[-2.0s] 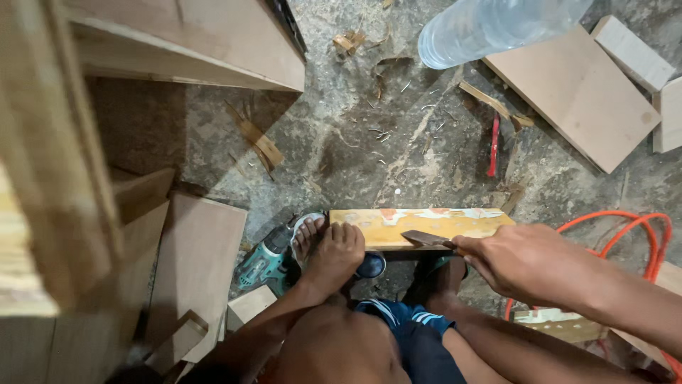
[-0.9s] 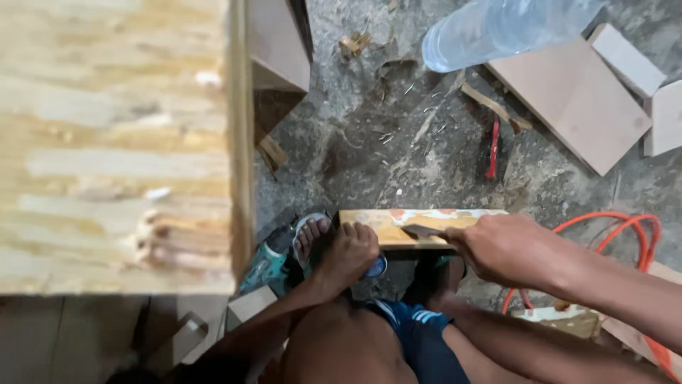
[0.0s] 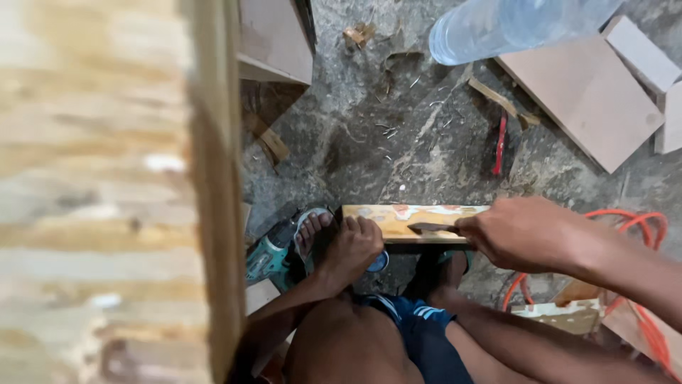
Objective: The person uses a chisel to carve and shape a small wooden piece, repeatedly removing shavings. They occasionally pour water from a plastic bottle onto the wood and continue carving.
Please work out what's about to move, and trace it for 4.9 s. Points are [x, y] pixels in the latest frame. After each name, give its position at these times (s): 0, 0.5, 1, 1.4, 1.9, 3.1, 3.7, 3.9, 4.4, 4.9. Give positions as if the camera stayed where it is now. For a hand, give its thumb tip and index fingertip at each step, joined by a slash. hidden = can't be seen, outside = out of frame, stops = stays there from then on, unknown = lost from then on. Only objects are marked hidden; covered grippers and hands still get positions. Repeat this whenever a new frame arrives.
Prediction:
small yellow wooden board: [422, 224] [416, 223] [428, 225] [390, 201] [383, 198] [405, 161] [398, 174] [403, 179] [406, 196] [481, 244]
orange-handled chisel: [448, 228] [431, 210] [489, 212] [578, 228] [554, 234] [597, 231] stops
red utility knife: [500, 144] [500, 144] [500, 144] [500, 144] [500, 144] [500, 144] [497, 133] [518, 143] [488, 166] [486, 186]
left hand: [365, 232]/[366, 224] [366, 229]/[365, 222] [371, 232]/[367, 230] [312, 210]/[320, 186] [322, 207]/[327, 147] [314, 220]/[313, 205] [320, 228]/[322, 215] [324, 239]/[327, 219] [345, 256]/[340, 221] [495, 229]/[462, 220]
right hand: [466, 241]/[474, 248] [439, 224]/[443, 227] [494, 218]/[484, 212] [566, 245]/[576, 233] [541, 253]/[547, 244] [531, 174]/[534, 161] [510, 151]/[518, 132] [524, 155]/[527, 140] [507, 186]/[493, 172] [522, 215]/[507, 194]

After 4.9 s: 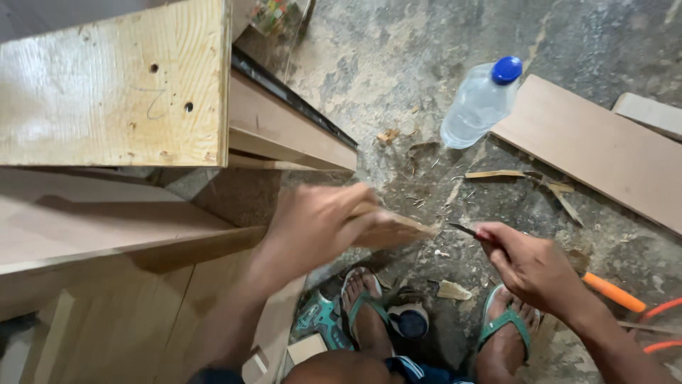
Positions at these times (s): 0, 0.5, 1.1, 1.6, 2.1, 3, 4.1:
small yellow wooden board: [384, 227] [399, 221] [401, 224] [408, 227] [413, 226] [414, 223] [325, 166]
red utility knife: [480, 236] [440, 204] [442, 204] [431, 212] [432, 215] hidden [436, 194]
left hand: [383, 213]/[376, 215] [429, 179]/[408, 169] [423, 184]/[412, 175] [431, 195]/[416, 186] [431, 198]/[415, 188] [427, 200]/[412, 186] [434, 173]/[423, 156]
right hand: [491, 248]/[476, 232] [459, 212]/[440, 199] [453, 209]/[440, 205] [449, 217]/[429, 210] [454, 219]/[442, 215] [448, 229]/[442, 224] [452, 191]/[451, 192]

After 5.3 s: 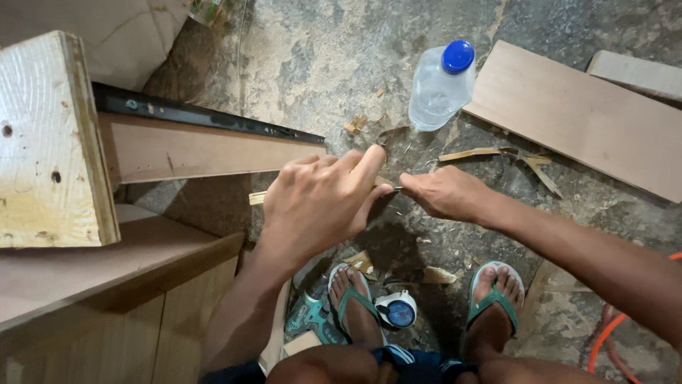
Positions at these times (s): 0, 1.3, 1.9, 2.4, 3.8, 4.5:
small yellow wooden board: [258, 198] [257, 197] [258, 207] [255, 204] [370, 204] [377, 207]
red utility knife: [400, 189] [397, 191] [396, 194] [401, 213] [394, 190] [393, 190]
left hand: [392, 182]/[363, 176] [388, 177]/[362, 164] [382, 199]/[369, 183] [379, 193]/[367, 175] [372, 192]/[355, 173] [377, 197]/[362, 182]
right hand: [412, 193]/[418, 191] [409, 192]/[415, 198] [426, 195]/[410, 192] [408, 228]/[406, 221] [413, 187]/[406, 183] [404, 190]/[404, 184]

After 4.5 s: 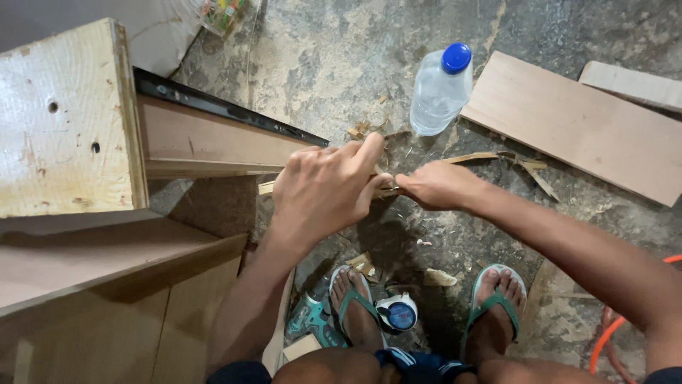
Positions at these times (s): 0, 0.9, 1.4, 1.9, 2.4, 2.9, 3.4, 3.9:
small yellow wooden board: [382, 190] [374, 191] [377, 186] [378, 191] [264, 208] [352, 224] [347, 210] [327, 226]
red utility knife: [395, 187] [430, 217] [428, 208] [434, 242] [451, 224] [470, 202] [472, 196] [454, 205]
left hand: [381, 181]/[368, 165] [377, 182]/[360, 161] [385, 184]/[364, 169] [378, 185]/[361, 166] [391, 195]/[367, 172] [294, 214]/[274, 216] [279, 205]/[263, 202] [273, 201]/[257, 209]
right hand: [405, 186]/[405, 181] [401, 189]/[404, 205] [423, 221]/[432, 229] [441, 260]/[440, 240] [460, 245]/[461, 226] [474, 211]/[480, 209] [469, 204]/[476, 209] [441, 220]/[458, 208]

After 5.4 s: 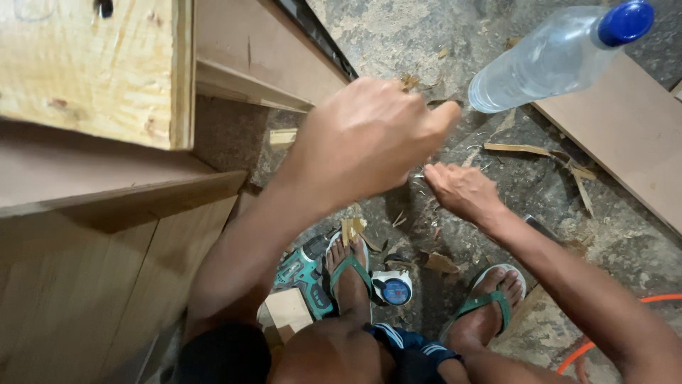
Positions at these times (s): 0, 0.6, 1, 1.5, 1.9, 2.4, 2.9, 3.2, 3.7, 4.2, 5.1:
small yellow wooden board: [283, 137] [285, 146] [286, 144] [289, 145] [281, 157] [397, 171] [402, 191] [412, 196] [397, 201] [328, 219] [382, 236]
red utility knife: [422, 176] hidden hidden hidden [427, 171] [405, 219] [420, 182] [425, 180] [428, 183] [453, 185] [479, 179]
left hand: [408, 118]/[419, 122] [430, 129]/[415, 135] [417, 117]/[408, 141] [412, 123]/[416, 139] [390, 115]/[411, 117] [399, 138]/[377, 121] [410, 159]/[382, 147] [416, 162]/[380, 160] [401, 165]/[368, 164] [279, 229]/[245, 225] [352, 244]/[343, 218]
right hand: [430, 178]/[437, 178] [435, 182]/[420, 177] [446, 187]/[439, 183] [431, 179]/[440, 182] [432, 187]/[426, 191] [402, 240]/[389, 212] [397, 190]/[410, 190] [412, 190]/[423, 196] [407, 180]/[420, 190] [432, 198]/[443, 176] [459, 179]/[452, 189]

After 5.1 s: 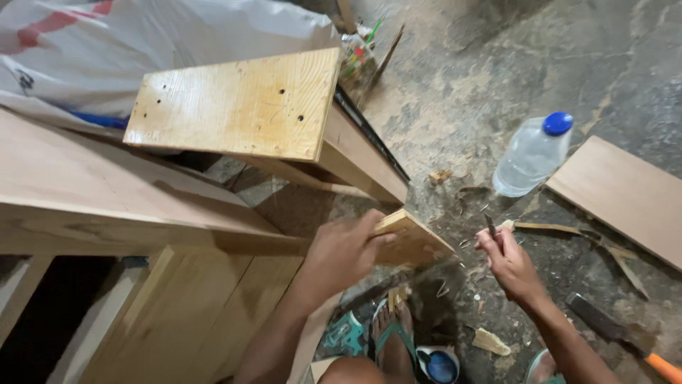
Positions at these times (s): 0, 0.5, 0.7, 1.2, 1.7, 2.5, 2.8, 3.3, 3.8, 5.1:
small yellow wooden board: [407, 241] [458, 237] [464, 241] [471, 239] [467, 237] [438, 221] [412, 232] [416, 223] [438, 283] [440, 277]
red utility knife: [493, 233] [490, 249] [488, 256] [490, 257] [516, 244] [499, 297] stops
clear plastic water bottle with blue cap: [531, 156] [531, 156] [531, 156] [531, 156] [531, 156] [537, 152] [560, 182] [594, 287] [620, 313] [615, 303]
left hand: [388, 243]/[383, 229] [449, 250]/[443, 252] [457, 257]/[446, 257] [458, 258]/[448, 261] [455, 258]/[442, 259] [421, 229]/[416, 218] [385, 244]/[381, 231] [394, 216]/[386, 202] [429, 212]/[431, 216] [440, 213]/[443, 210]
right hand: [477, 233]/[476, 244] [495, 265]/[482, 257] [493, 273]/[484, 263] [496, 271]/[489, 265] [513, 246]/[504, 254] [508, 162]/[570, 111] [553, 186]/[596, 151] [578, 287]/[589, 230] [552, 288]/[548, 242] [528, 271]/[531, 232]

